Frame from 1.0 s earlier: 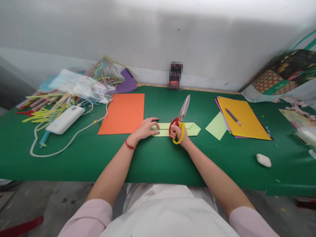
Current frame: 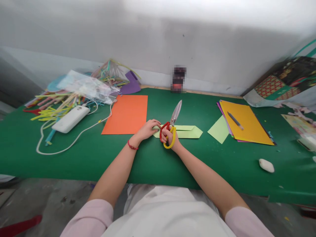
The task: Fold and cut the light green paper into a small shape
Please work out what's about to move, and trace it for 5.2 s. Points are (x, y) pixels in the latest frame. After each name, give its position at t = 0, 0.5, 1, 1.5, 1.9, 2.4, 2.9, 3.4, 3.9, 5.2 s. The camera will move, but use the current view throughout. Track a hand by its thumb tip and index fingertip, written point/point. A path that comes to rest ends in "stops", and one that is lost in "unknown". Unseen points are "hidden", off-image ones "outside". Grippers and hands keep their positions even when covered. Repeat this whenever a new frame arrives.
scissors with red and yellow handles: (172, 124) (166, 124) (204, 117) (211, 120) stops
folded light green paper with pointed ends: (179, 132) (177, 131) (176, 131) (178, 133) (176, 119) (178, 127) (173, 134) (170, 136) (170, 133) (173, 138)
left hand: (157, 130)/(161, 130) (158, 128)/(160, 128) (152, 127)/(158, 126) (164, 135)/(162, 133) (162, 126)/(158, 126) (168, 130)/(170, 133) (173, 138)/(173, 137) (172, 143)/(172, 141) (172, 141)/(172, 137) (174, 138)/(175, 138)
right hand: (161, 130)/(166, 132) (154, 128)/(159, 132) (196, 118)/(200, 122) (208, 123)/(208, 124) (213, 117)/(211, 120) (180, 125)/(179, 133) (175, 132)/(175, 138) (193, 119)/(187, 127) (183, 124)/(179, 120) (175, 139)/(173, 142)

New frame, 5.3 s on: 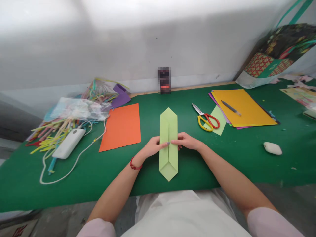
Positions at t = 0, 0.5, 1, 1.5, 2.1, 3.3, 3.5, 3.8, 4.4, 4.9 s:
folded light green paper with pointed ends: (168, 143) (168, 144) (169, 145) (170, 145) (171, 144) (171, 144) (172, 145) (170, 147) (167, 141) (163, 135)
left hand: (170, 143)/(172, 141) (170, 144)/(171, 142) (155, 126)/(162, 134) (161, 133)/(167, 136) (163, 134)/(155, 118) (167, 138)/(168, 142) (169, 139)/(171, 139) (171, 143)/(173, 140) (167, 136)/(166, 134) (163, 131)/(161, 135)
right hand: (170, 143)/(170, 145) (169, 140)/(173, 148) (170, 140)/(174, 147) (170, 138)/(175, 145) (171, 137)/(169, 140) (171, 137)/(172, 139) (171, 137)/(171, 138) (171, 135)/(174, 141) (169, 140)/(174, 145) (169, 140)/(172, 142)

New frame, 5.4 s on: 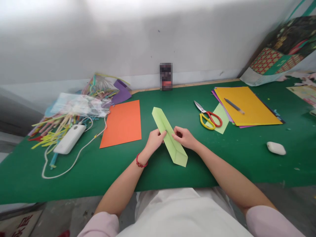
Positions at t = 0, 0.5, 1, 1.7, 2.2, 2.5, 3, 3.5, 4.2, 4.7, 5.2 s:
folded light green paper with pointed ends: (169, 136) (171, 135) (177, 142) (178, 141) (179, 138) (179, 139) (174, 133) (191, 119) (178, 131) (171, 126) (174, 131)
left hand: (165, 132)/(164, 137) (171, 124)/(170, 134) (181, 132)/(180, 140) (185, 137)/(185, 140) (184, 136)/(182, 144) (184, 138)/(182, 145) (181, 130)/(180, 136) (170, 127)/(168, 132) (181, 133)/(178, 138) (174, 125)/(173, 133) (178, 131)/(176, 136)
right hand: (172, 135)/(178, 137) (172, 137)/(175, 140) (176, 124)/(181, 130) (177, 122)/(182, 130) (184, 117)/(181, 126) (211, 108)/(202, 110) (172, 127)/(167, 132) (194, 110)/(186, 113) (185, 115)/(181, 115) (203, 108)/(203, 105) (180, 124)/(172, 123)

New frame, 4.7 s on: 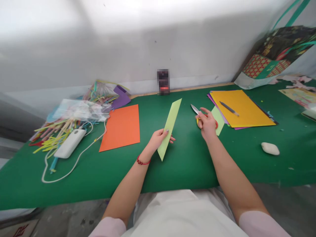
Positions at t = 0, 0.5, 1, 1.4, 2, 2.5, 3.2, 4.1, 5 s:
folded light green paper with pointed ends: (169, 129) (172, 133) (168, 129) (171, 131) (174, 135) (174, 136) (176, 137) (174, 135) (177, 130)
left hand: (171, 128)/(170, 136) (175, 133)/(174, 139) (170, 128)/(170, 135) (173, 132)/(172, 137) (175, 135)/(174, 143) (176, 136)/(174, 144) (176, 138)/(174, 145) (169, 134)/(169, 138) (171, 134)/(175, 128)
right hand: (199, 112)/(199, 109) (177, 127)/(170, 126) (204, 111)/(200, 106) (177, 127)/(172, 123) (171, 128)/(165, 126) (181, 119)/(169, 124) (191, 112)/(180, 119) (176, 125)/(177, 124) (177, 123)/(181, 129)

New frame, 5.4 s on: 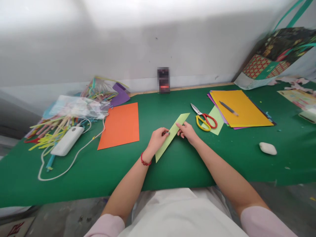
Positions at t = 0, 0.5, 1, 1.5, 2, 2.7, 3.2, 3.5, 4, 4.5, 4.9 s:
scissors with red and yellow handles: (202, 115) (202, 115) (201, 115) (198, 113) (188, 116) (183, 120) (191, 115) (196, 114) (206, 112) (189, 119) (182, 123)
left hand: (167, 133)/(170, 133) (169, 134)/(172, 131) (169, 133)/(173, 128) (169, 134)/(175, 129) (169, 134)/(175, 129) (170, 133)/(175, 128) (169, 134)/(175, 129) (169, 134)/(175, 129) (169, 134)/(173, 131) (170, 136)/(172, 129) (170, 136)/(172, 128)
right hand: (172, 124)/(176, 124) (193, 117)/(189, 116) (202, 122)/(206, 120) (201, 122)/(203, 119) (179, 120)/(182, 128) (172, 126)/(177, 128) (179, 120)/(184, 123) (183, 116)/(189, 119) (192, 111)/(198, 116) (177, 124)/(184, 127) (172, 130)/(178, 131)

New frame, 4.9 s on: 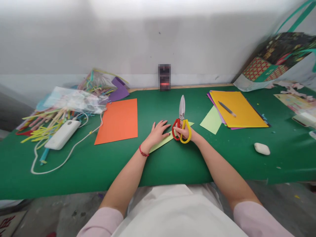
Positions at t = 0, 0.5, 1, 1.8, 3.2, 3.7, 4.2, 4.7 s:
scissors with red and yellow handles: (182, 120) (189, 118) (181, 121) (192, 116) (188, 115) (207, 110) (217, 111) (216, 114)
folded light green paper with pointed ends: (169, 138) (171, 137) (169, 138) (171, 136) (172, 136) (172, 134) (176, 129) (155, 120)
left hand: (169, 133)/(171, 126) (168, 133)/(173, 129) (169, 133)/(173, 130) (168, 133)/(174, 129) (168, 133)/(175, 130) (168, 133)/(173, 129) (168, 134)/(168, 133) (152, 123)/(151, 112)
right hand: (171, 128)/(177, 129) (179, 126)/(184, 126) (171, 130)/(176, 129) (180, 122)/(187, 124) (178, 121)/(184, 124) (195, 114)/(200, 121) (204, 111)/(208, 115) (206, 111)/(211, 117)

